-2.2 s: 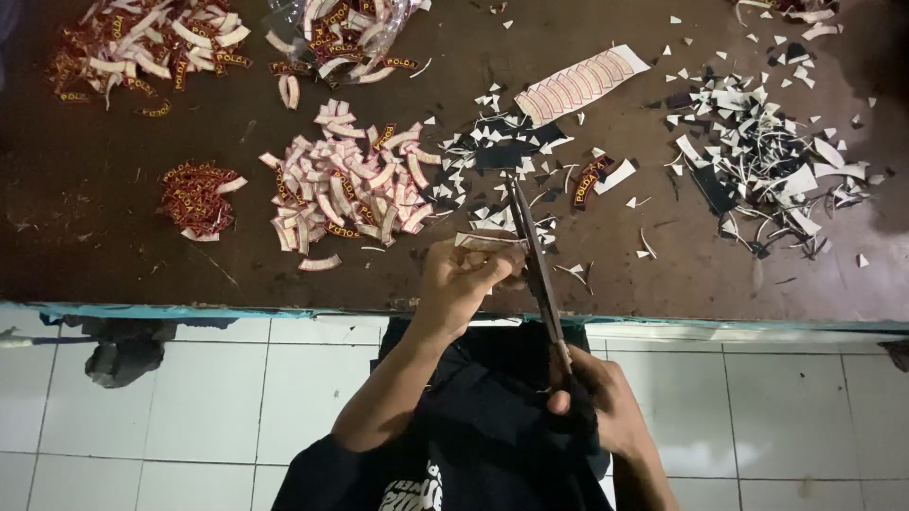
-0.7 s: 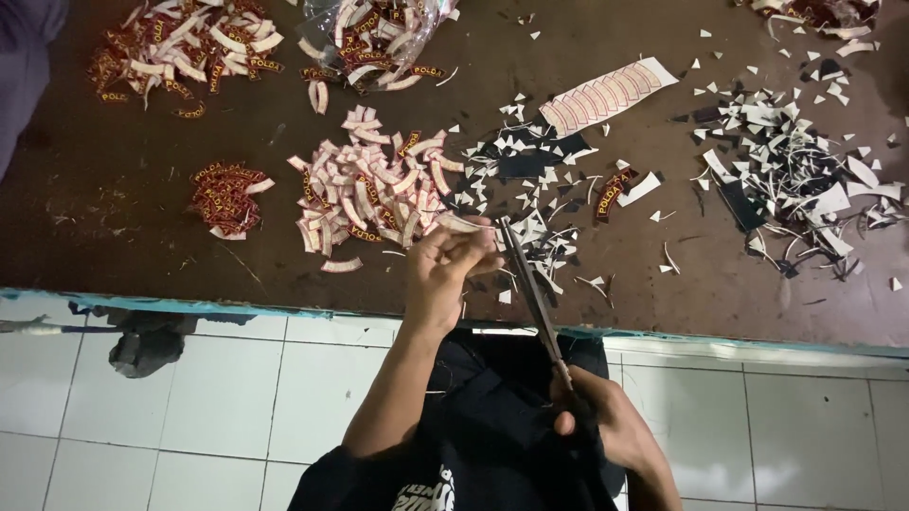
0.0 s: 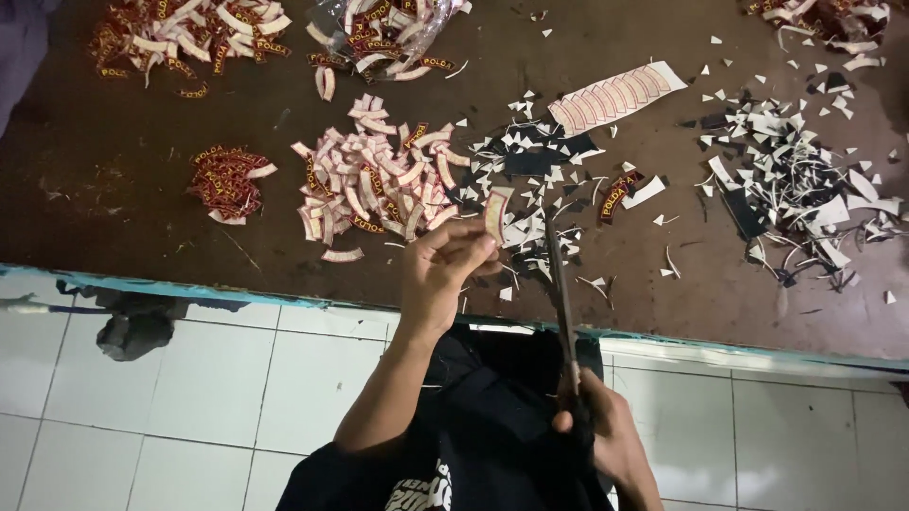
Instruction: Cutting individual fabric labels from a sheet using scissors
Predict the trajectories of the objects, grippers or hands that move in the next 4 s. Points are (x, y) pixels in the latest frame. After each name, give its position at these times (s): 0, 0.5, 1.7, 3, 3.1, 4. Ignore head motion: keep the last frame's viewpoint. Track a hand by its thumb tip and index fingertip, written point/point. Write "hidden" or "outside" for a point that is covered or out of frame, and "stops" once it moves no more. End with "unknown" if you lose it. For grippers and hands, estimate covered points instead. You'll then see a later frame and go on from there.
large black-handled scissors: (568, 348) (545, 357) (549, 351) (558, 340) (557, 339) (567, 337)
curved red and white fabric label: (496, 216) (522, 236) (534, 248) (549, 259) (547, 259) (557, 273)
left hand: (492, 248)/(492, 230) (514, 267)/(516, 251) (527, 278)/(530, 259) (544, 286)/(544, 274) (543, 288)/(545, 278) (546, 289)/(557, 274)
right hand: (559, 412)/(564, 408) (548, 428)/(554, 423) (547, 421)/(556, 416) (553, 418)/(559, 410) stops

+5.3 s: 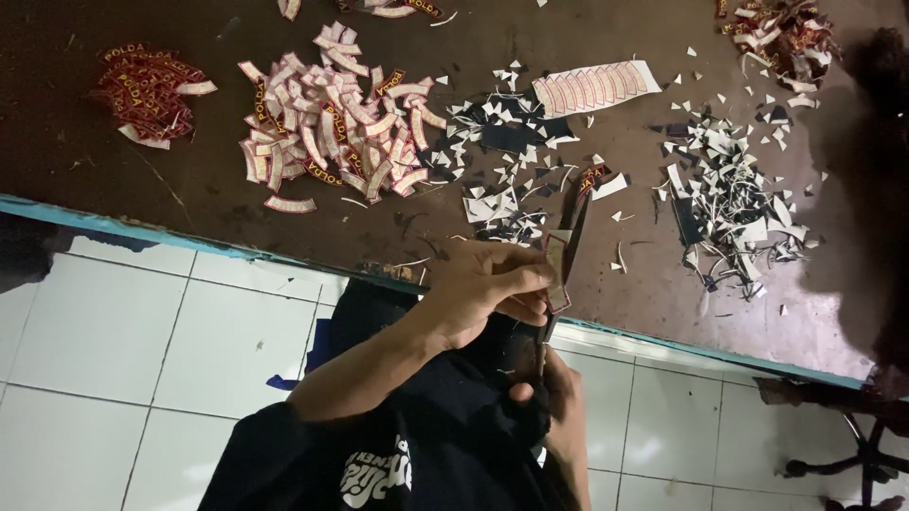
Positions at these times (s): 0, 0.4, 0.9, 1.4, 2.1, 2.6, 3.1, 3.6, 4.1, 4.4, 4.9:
large black-handled scissors: (547, 326) (546, 324) (553, 320) (539, 338) (535, 323) (548, 311) (567, 312) (589, 342) (598, 347) (585, 336) (563, 332)
curved red and white fabric label: (554, 271) (555, 282) (564, 292) (519, 245) (514, 255) (506, 232) hidden hidden hidden hidden hidden
curved red and white fabric label: (588, 180) (588, 180) (588, 180) (588, 180) (588, 180) (588, 180) (588, 180) (600, 189) (599, 186) (599, 175) (643, 226)
left hand: (545, 279)/(555, 273) (541, 270)/(546, 256) (557, 272)/(564, 263) (527, 242)/(535, 237) (525, 258)/(530, 255) (504, 234)/(514, 212) (418, 173)/(405, 127) (587, 202)/(586, 183) (562, 188)/(567, 184) (557, 174)/(565, 172) (581, 222)/(575, 211)
right hand: (519, 389)/(523, 384) (523, 398)/(528, 390) (520, 381)/(531, 380) (542, 419)/(541, 405) (530, 407)/(517, 390) (536, 385)/(535, 388) (536, 357)/(536, 375) (550, 381)/(555, 400) (573, 381)/(562, 410) (560, 372)/(543, 387) (543, 373)/(528, 385)

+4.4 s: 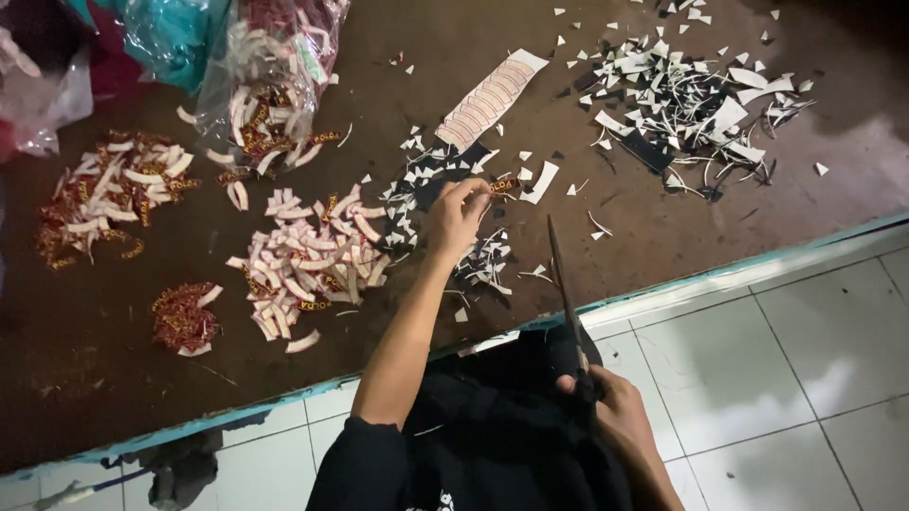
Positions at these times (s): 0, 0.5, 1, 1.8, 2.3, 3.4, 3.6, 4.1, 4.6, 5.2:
large black-handled scissors: (572, 326) (554, 332) (541, 343) (539, 344) (538, 343) (536, 338) (528, 343) (527, 338) (531, 335) (523, 346)
curved red and white fabric label: (490, 189) (488, 233) (463, 276) (462, 288) (457, 289) (432, 254) (431, 259) (434, 262) (429, 261) (436, 243)
left hand: (483, 197)/(489, 192) (490, 239)/(485, 230) (481, 270)/(488, 259) (482, 276)/(491, 270) (481, 274)/(489, 271) (463, 263)/(454, 253) (464, 265)/(455, 255) (468, 271)/(470, 260) (465, 266)/(463, 260) (457, 267)/(456, 250)
right hand: (560, 374)/(563, 393) (548, 382)/(553, 397) (560, 411)/(570, 405) (549, 410)/(570, 410) (549, 413)/(573, 410) (552, 412)/(563, 407) (542, 415)/(559, 408) (534, 407)/(557, 409) (529, 399)/(558, 404) (537, 416)/(558, 408)

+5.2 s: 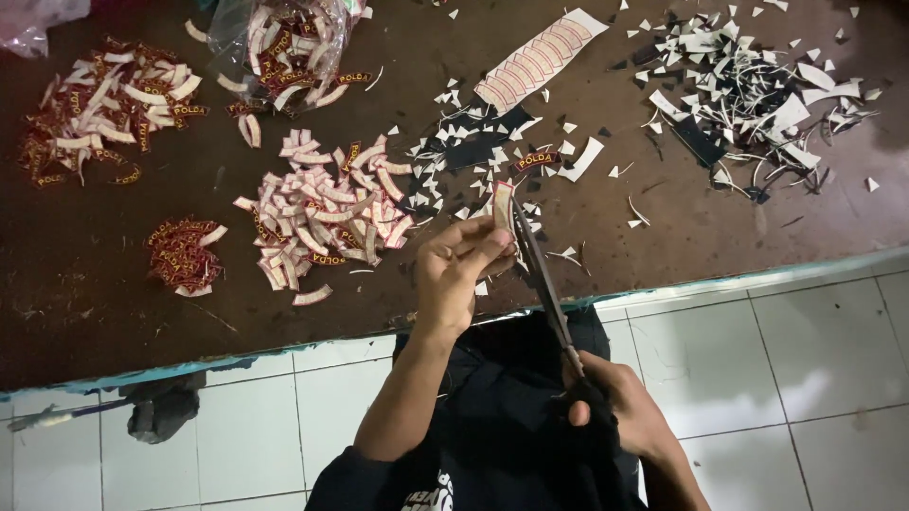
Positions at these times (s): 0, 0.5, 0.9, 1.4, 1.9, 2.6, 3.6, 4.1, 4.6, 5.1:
large black-handled scissors: (558, 329) (555, 323) (555, 318) (558, 317) (556, 313) (558, 314) (564, 312) (568, 306) (580, 292) (611, 292)
curved red and white fabric label: (503, 212) (511, 211) (511, 211) (512, 212) (520, 226) (522, 238) (541, 255) (545, 259) (520, 248) hidden
left hand: (502, 238)/(500, 220) (507, 240)/(490, 220) (508, 240)/(488, 224) (509, 240)/(483, 229) (523, 254)/(520, 244) (512, 242)/(520, 235) (532, 259)/(543, 253) (534, 262)/(548, 253) (514, 256)/(522, 257) (440, 189)/(424, 163)
right hand: (573, 404)/(584, 396) (561, 397)/(577, 391) (559, 394)/(580, 392) (555, 388)/(586, 390) (559, 393)/(576, 385) (562, 397)/(578, 389) (562, 391)/(582, 384) (558, 381)/(575, 376) (561, 357)/(574, 359) (583, 357)/(598, 364)

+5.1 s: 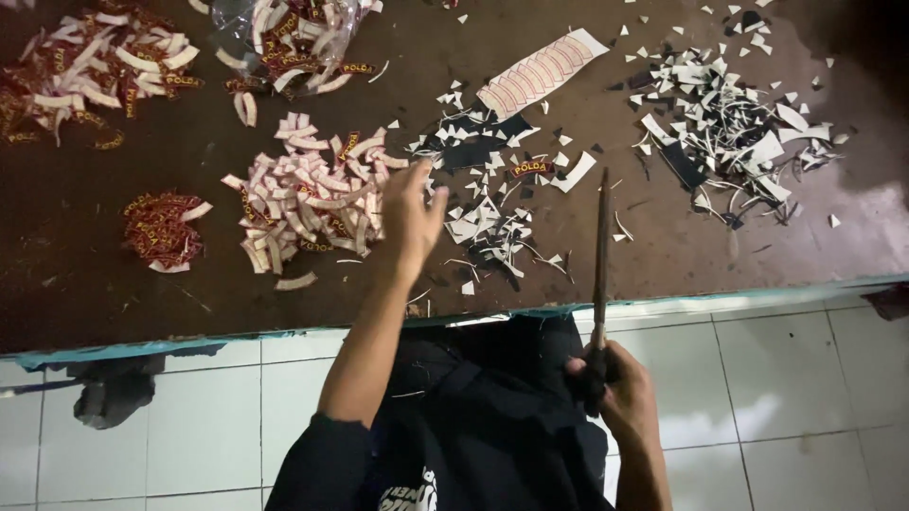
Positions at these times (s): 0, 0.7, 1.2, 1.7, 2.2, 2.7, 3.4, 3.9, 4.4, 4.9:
large black-handled scissors: (599, 301) (601, 311) (605, 315) (586, 313) (562, 305) (562, 303) (561, 308) stops
curved red and white fabric label: (531, 168) (535, 159) (536, 155) (534, 183) (530, 222) (525, 229) (523, 229) (524, 237) stops
left hand: (442, 187)/(429, 160) (519, 170)/(515, 174) (524, 162)/(518, 160) (520, 186)/(510, 167) (530, 209)/(536, 203) (507, 191)/(515, 174) (524, 231)/(534, 216) (534, 237)/(539, 235) stops
right hand: (568, 362)/(582, 370) (580, 361)/(588, 382) (584, 361)/(593, 386) (577, 371)/(571, 382) (555, 370)/(560, 379) (553, 369)/(561, 377) (554, 375)/(565, 380) (562, 390)/(562, 383) (564, 391)/(558, 379) (566, 390)/(553, 379)

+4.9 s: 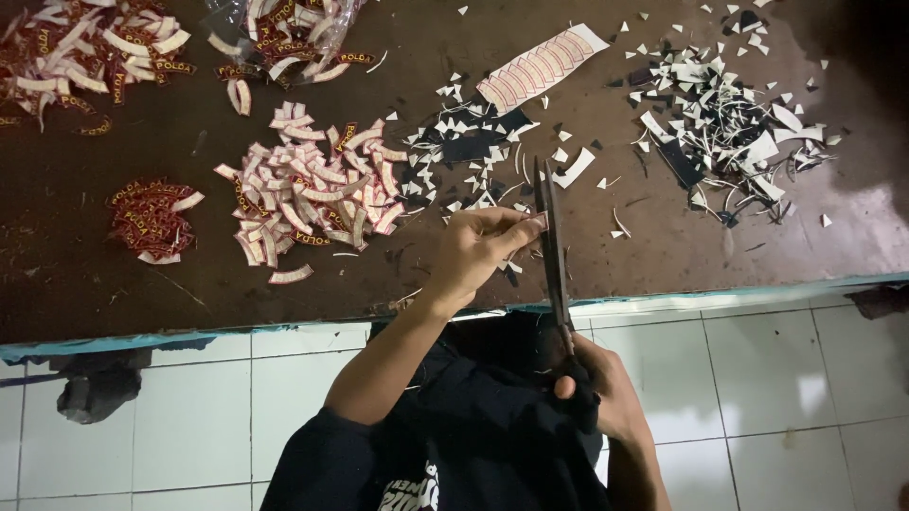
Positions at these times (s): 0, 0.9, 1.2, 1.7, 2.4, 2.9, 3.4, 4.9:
large black-handled scissors: (560, 304) (559, 294) (579, 301) (551, 308) (553, 305) (555, 300) (564, 313) (544, 304)
curved red and white fabric label: (528, 227) (521, 223) (512, 209) (509, 209) (507, 210) (506, 211) (507, 199) (520, 198)
left hand: (538, 227)/(543, 225) (527, 224)/(536, 209) (505, 207)/(503, 191) (520, 222)/(497, 197) (525, 225)/(480, 215) (524, 227)/(479, 214) (503, 216)/(505, 190) (513, 228)/(501, 208)
right hand: (567, 382)/(552, 372) (554, 362)/(555, 356) (583, 376)/(552, 351) (558, 386)/(552, 380) (557, 385)/(557, 380) (547, 374)/(564, 376) (573, 388)/(544, 362) (554, 388)/(558, 383)

